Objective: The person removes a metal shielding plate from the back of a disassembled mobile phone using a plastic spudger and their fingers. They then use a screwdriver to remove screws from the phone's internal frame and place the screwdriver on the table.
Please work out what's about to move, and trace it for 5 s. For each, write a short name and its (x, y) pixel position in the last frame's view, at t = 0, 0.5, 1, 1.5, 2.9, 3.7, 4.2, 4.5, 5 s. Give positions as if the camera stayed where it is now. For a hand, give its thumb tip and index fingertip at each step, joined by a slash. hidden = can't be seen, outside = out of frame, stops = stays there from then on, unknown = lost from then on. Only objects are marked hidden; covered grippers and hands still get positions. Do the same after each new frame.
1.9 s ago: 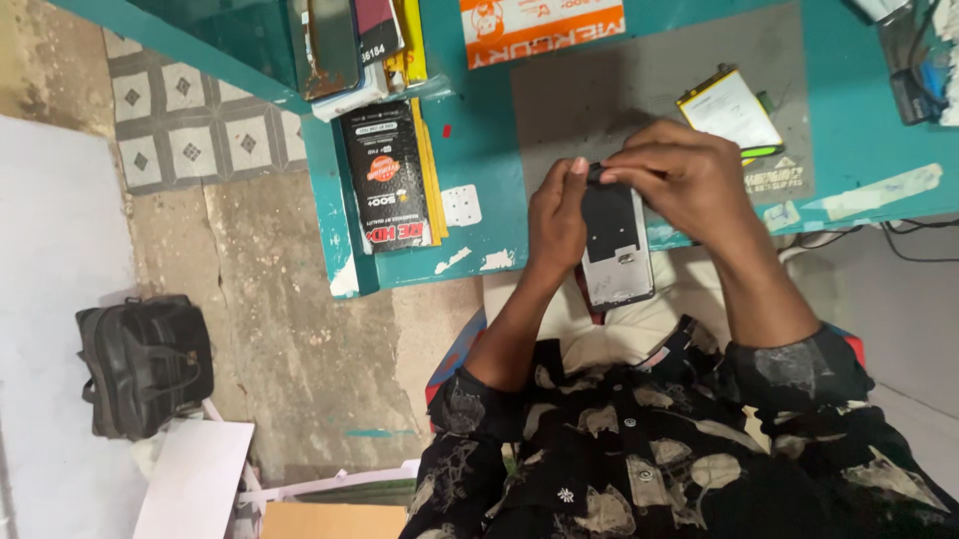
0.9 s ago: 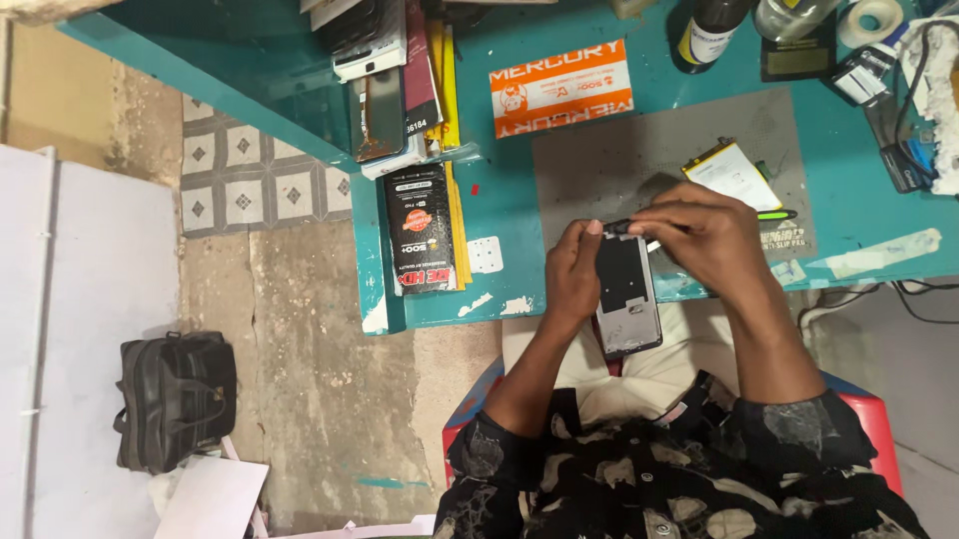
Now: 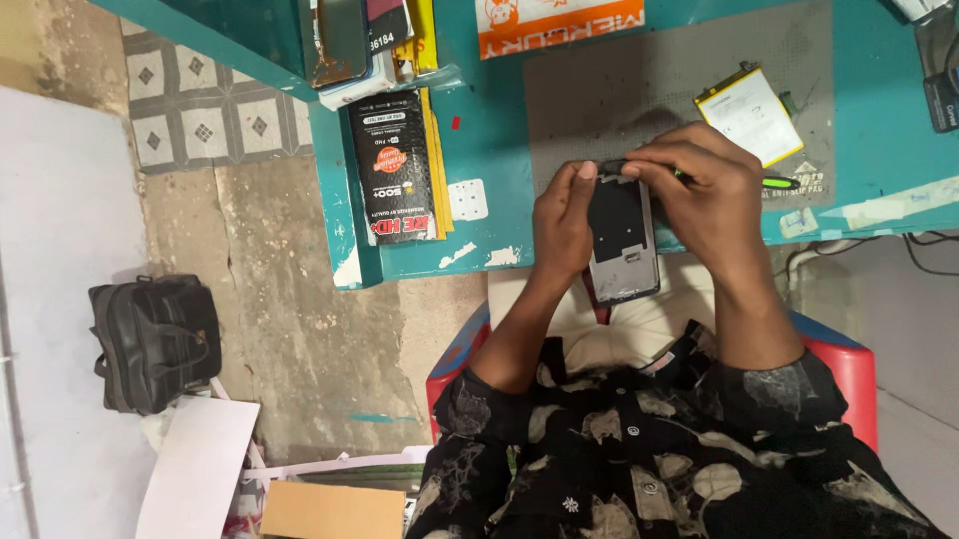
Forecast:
disassembled phone frame: (619, 234) (619, 235) (613, 232) (661, 281) (667, 315) (664, 308) (664, 300) (665, 296) (670, 307)
black and green handled brush tool: (692, 175) (702, 177) (714, 171) (772, 268) (800, 291) (788, 285) (792, 244) (771, 249) (758, 252)
left hand: (587, 167)/(601, 180) (587, 169)/(603, 181) (576, 170)/(595, 175) (632, 212)/(652, 212) (638, 251)/(659, 230) (635, 255)/(656, 236) (636, 250)/(649, 228) (645, 248)/(656, 221) (642, 252)/(654, 229)
right hand: (628, 170)/(637, 156) (627, 177)/(633, 166) (650, 161)/(660, 149) (693, 251)/(706, 213) (703, 272)/(716, 232) (691, 277)/(719, 225) (738, 240)/(735, 223) (716, 244)/(723, 243) (703, 242)/(708, 240)

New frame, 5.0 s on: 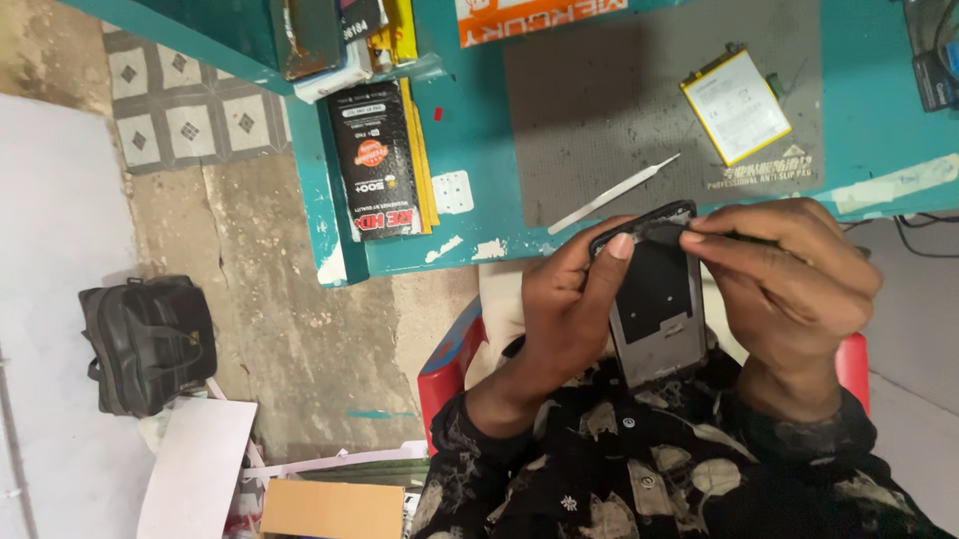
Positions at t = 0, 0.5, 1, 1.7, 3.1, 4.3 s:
disassembled phone frame: (655, 298) (639, 290) (627, 284) (619, 263) (632, 246) (648, 254)
black and green handled brush tool: (742, 240) (729, 230) (713, 214) (721, 188) (677, 215) (738, 221)
left hand: (624, 242)/(637, 218) (609, 236)/(627, 216) (591, 226)/(606, 204) (578, 201)/(597, 191) (604, 211)/(613, 182) (584, 211)/(607, 187)
right hand: (687, 231)/(691, 230) (705, 215)/(707, 218) (690, 203)/(680, 215) (692, 188)/(696, 165) (626, 198)/(645, 177) (673, 239)/(682, 222)

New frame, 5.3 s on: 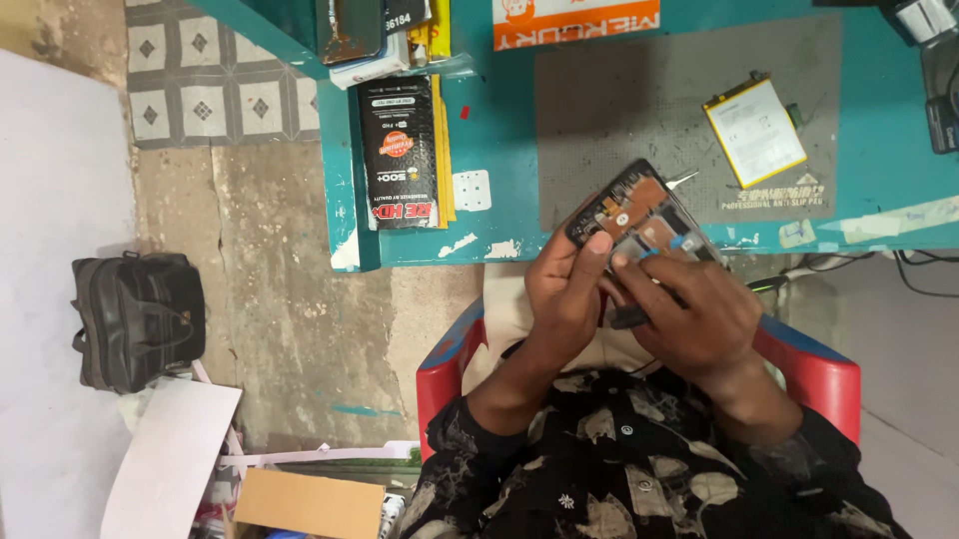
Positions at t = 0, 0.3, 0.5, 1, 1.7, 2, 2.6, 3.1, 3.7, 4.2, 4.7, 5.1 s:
disassembled phone frame: (646, 240) (641, 267) (644, 267) (641, 274) (642, 274) (644, 274) (654, 264) (648, 255) (642, 265) stops
black and green handled brush tool: (754, 286) (731, 283) (724, 273) (733, 287) (736, 294) (746, 292) (760, 280) (753, 233) (756, 237) (775, 223) (782, 226) (733, 243)
left hand: (598, 243)/(608, 206) (601, 235)/(620, 215) (601, 230)/(622, 221) (618, 226)/(628, 204) (625, 224)/(637, 204) (617, 225)/(637, 203) (629, 226)/(643, 200) (623, 222)/(639, 210) (621, 227)/(635, 213) (616, 226)/(629, 211) (614, 226)/(628, 210) (618, 239)/(627, 217)
right hand: (615, 282)/(618, 258) (685, 280)/(701, 223) (664, 274)/(689, 217) (663, 267)/(681, 230) (664, 265)/(681, 229) (667, 265)/(687, 229) (678, 254)/(698, 222) (749, 231)/(728, 188) (673, 235)/(686, 226) (688, 221)/(692, 215) (705, 207)/(709, 203) (669, 249)/(683, 217)

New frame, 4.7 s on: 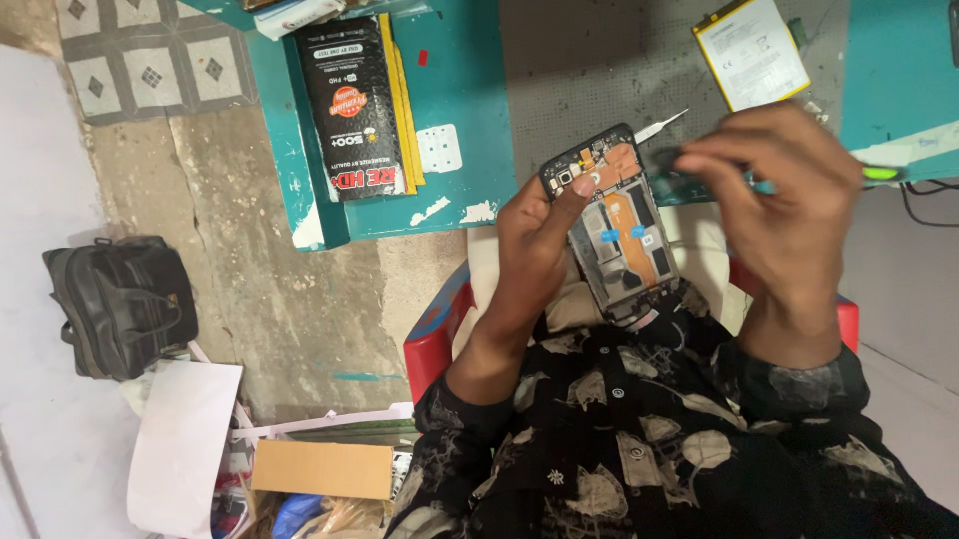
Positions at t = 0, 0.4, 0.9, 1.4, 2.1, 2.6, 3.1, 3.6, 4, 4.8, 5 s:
disassembled phone frame: (613, 225) (617, 225) (624, 221) (621, 220) (638, 181) (636, 169) (644, 172) (643, 167) (646, 167) (646, 175) (640, 177)
black and green handled brush tool: (772, 168) (718, 192) (727, 196) (719, 197) (769, 164) (739, 177) (761, 184) (748, 180) (720, 174) (752, 139) (740, 135)
left hand: (585, 183)/(602, 162) (589, 198)/(600, 171) (597, 194)/(611, 172) (594, 189)/(609, 167) (620, 203)/(626, 161) (610, 198)/(621, 162) (610, 207)/(628, 162) (613, 203)/(626, 159) (624, 209)/(634, 163) (621, 212)/(620, 153) (616, 211)/(615, 150)
right hand: (684, 153)/(688, 147) (647, 204)/(662, 165) (654, 173)/(664, 164) (650, 177)/(659, 162) (684, 121)/(686, 113) (652, 173)/(666, 127) (660, 170)/(676, 131) (702, 179)/(729, 104) (667, 180)/(711, 124) (667, 153)/(650, 152) (649, 161)/(639, 149)

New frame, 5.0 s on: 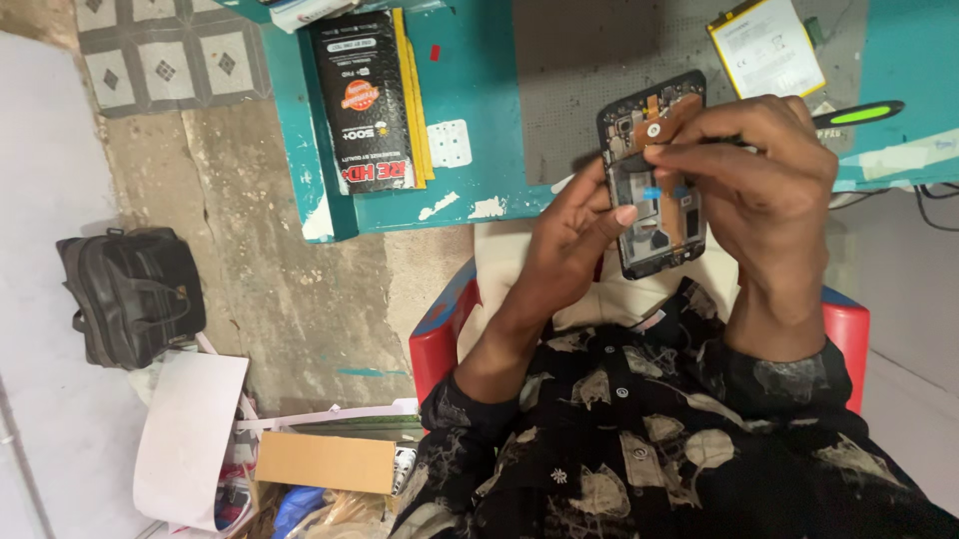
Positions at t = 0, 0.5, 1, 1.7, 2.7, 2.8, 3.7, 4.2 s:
disassembled phone frame: (655, 177) (637, 165) (639, 166) (639, 204) (639, 206) (639, 204) (639, 199) (646, 199)
black and green handled brush tool: (760, 136) (787, 145) (739, 212) (757, 232) (743, 168) (744, 160) (737, 117) (729, 121)
left hand: (629, 211)/(629, 148) (614, 201)/(610, 149) (616, 208)/(607, 147) (593, 177)/(610, 147) (602, 166)/(627, 152) (612, 165)/(632, 153) (602, 151)/(621, 140) (603, 150)/(619, 142)
right hand: (665, 161)/(655, 149) (738, 146)/(751, 110) (681, 240)/(697, 159) (698, 236)/(703, 184) (635, 212)/(642, 191) (635, 215)/(639, 190) (623, 185)/(627, 162) (630, 187)/(630, 167)

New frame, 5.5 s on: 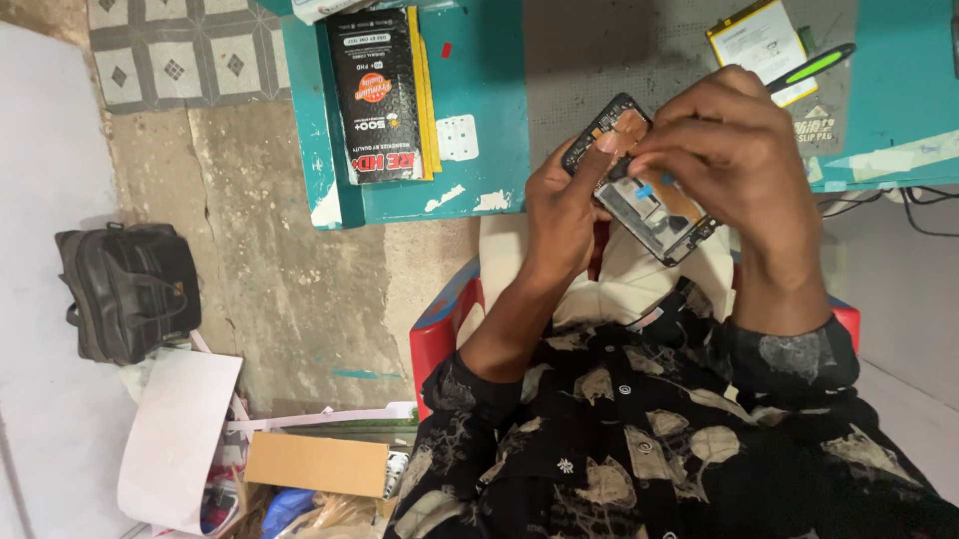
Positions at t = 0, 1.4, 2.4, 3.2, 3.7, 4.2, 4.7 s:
right hand: (615, 175)/(622, 154) (632, 176)/(636, 152) (615, 175)/(621, 158) (624, 180)/(631, 159) (625, 183)/(624, 160) (615, 182)/(623, 158) (627, 196)/(637, 167)

